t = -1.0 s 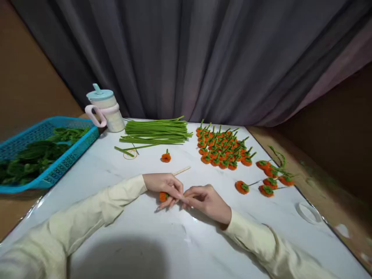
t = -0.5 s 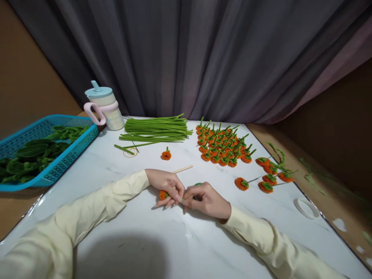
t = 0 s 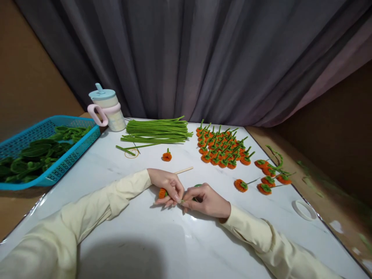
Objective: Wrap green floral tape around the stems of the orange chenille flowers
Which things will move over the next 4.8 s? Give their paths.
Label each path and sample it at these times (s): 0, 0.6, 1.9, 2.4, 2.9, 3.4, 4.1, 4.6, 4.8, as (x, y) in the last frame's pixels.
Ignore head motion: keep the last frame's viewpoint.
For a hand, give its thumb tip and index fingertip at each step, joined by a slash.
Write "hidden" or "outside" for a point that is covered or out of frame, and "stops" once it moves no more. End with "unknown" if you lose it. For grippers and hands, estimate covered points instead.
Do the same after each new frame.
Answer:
orange chenille flower: (163, 194) (163, 194) (166, 191) (181, 187) (192, 189) stops
left hand: (181, 202)/(174, 204) (180, 205)/(173, 208) (179, 190)/(177, 192) (185, 174)/(181, 183) (196, 175)/(197, 187) (187, 180)/(186, 190) (178, 183)/(180, 191) (191, 189)/(181, 192) (187, 188)/(181, 191)
right hand: (182, 203)/(183, 209) (182, 204)/(180, 211) (188, 206)/(180, 194) (193, 190)/(186, 192) (188, 197)/(186, 189) (186, 199)/(185, 189) (184, 199)/(186, 191) stops

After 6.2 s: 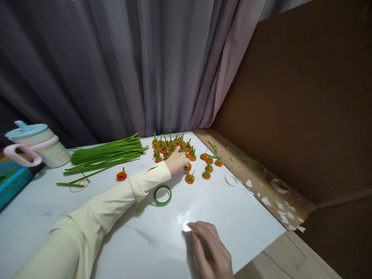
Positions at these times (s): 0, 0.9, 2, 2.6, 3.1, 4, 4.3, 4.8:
orange chenille flower: (188, 167) (193, 157) (199, 161) stops
green floral tape roll: (163, 195) (163, 195) (163, 195) (155, 203) (161, 204) (156, 206) (163, 212) (164, 214)
left hand: (184, 164)/(182, 169) (198, 152)/(195, 154) (149, 198)/(136, 206) (142, 216)/(137, 209) (133, 201)/(134, 208) (133, 199)/(136, 199) (127, 192)/(131, 195) (130, 203)/(138, 196)
right hand: (197, 236)/(189, 228) (199, 230)/(192, 225) (208, 222)/(202, 198) (143, 212)/(141, 200) (148, 204)/(149, 207) (135, 217)/(141, 207) (126, 202)/(134, 208) (134, 198)/(136, 205)

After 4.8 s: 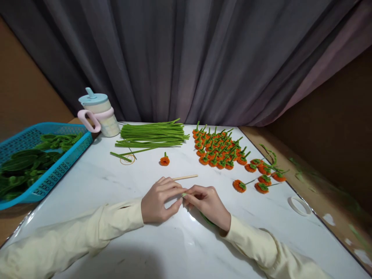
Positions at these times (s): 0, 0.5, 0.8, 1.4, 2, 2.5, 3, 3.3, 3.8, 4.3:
left hand: (181, 198)/(188, 193) (185, 202)/(184, 198) (181, 198)/(180, 205) (182, 200)/(179, 210) (185, 195)/(178, 206) (183, 190)/(176, 201) (183, 190)/(175, 203) (181, 192)/(176, 204) (181, 191)/(181, 200) (177, 204)/(178, 211)
right hand: (184, 194)/(185, 202) (183, 197)/(181, 202) (183, 200)/(183, 208) (184, 205)/(184, 213) (183, 200)/(184, 209) (181, 196)/(182, 206) (183, 197)/(179, 204) (183, 199)/(182, 202) (184, 198)/(184, 200) (182, 203)/(185, 203)

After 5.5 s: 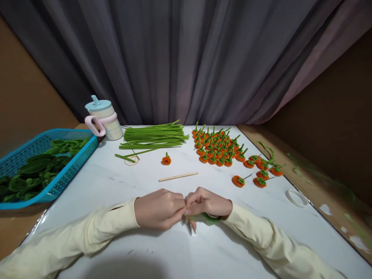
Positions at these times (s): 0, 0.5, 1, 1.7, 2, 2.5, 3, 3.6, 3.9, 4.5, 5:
green floral tape roll: (212, 215) (211, 216) (211, 220) (210, 219) (210, 218) (211, 219) (211, 227) (207, 218) stops
left hand: (183, 209)/(179, 218) (181, 204)/(174, 213) (180, 201)/(176, 210) (179, 205)/(173, 211) (179, 209)/(171, 210) (178, 204)/(173, 211) (178, 188)/(178, 195) (166, 214)/(185, 208) (168, 225)/(199, 213) (190, 238)/(194, 243) (189, 231)/(191, 236)
right hand: (185, 215)/(190, 221) (187, 206)/(193, 222) (180, 208)/(182, 220) (180, 211)/(178, 215) (179, 213)/(183, 221) (180, 206)/(186, 221) (176, 214)/(168, 209) (183, 194)/(181, 194) (200, 197)/(194, 206) outside/(370, 231) (362, 235)/(355, 215)

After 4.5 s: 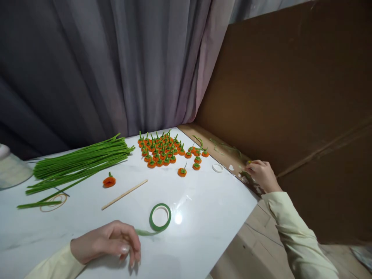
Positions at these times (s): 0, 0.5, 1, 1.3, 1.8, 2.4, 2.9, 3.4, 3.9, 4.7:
left hand: (130, 249)/(139, 250) (130, 243)/(137, 246) (131, 230)/(109, 244) (133, 214)/(135, 213) (134, 225)/(127, 227) (144, 232)/(139, 227) (139, 219)/(139, 226) (124, 211)/(133, 206) (125, 204)/(125, 216) (111, 184)/(116, 192)
right hand: (243, 164)/(245, 171) (242, 175)/(239, 165) (237, 173)/(235, 169) (172, 208)/(161, 193) (151, 232)/(149, 227) (157, 221)/(153, 227) (150, 229)/(154, 222) (119, 220)/(128, 205) (119, 213)/(128, 214) (120, 206)/(131, 210)

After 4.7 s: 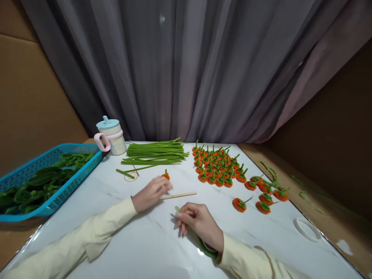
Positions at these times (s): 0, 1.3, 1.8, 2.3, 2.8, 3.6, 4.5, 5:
green floral tape roll: (208, 246) (208, 241) (207, 239) (207, 237) (207, 237) (207, 237) (206, 238) (206, 241)
orange chenille flower: (166, 176) (171, 208) (175, 208) (174, 206) (175, 207) (173, 215) (173, 218) (174, 220)
left hand: (171, 184)/(171, 192) (171, 207)/(175, 201) (173, 208)/(178, 201) (177, 209)/(177, 204) (178, 212)/(176, 201) (173, 217)/(178, 216) (171, 218)/(181, 214) (172, 220)/(178, 218)
right hand: (176, 211)/(181, 220) (178, 209)/(181, 209) (180, 206)/(182, 211) (181, 207)/(183, 210) (181, 206)/(183, 211) (181, 208)/(181, 216) stops

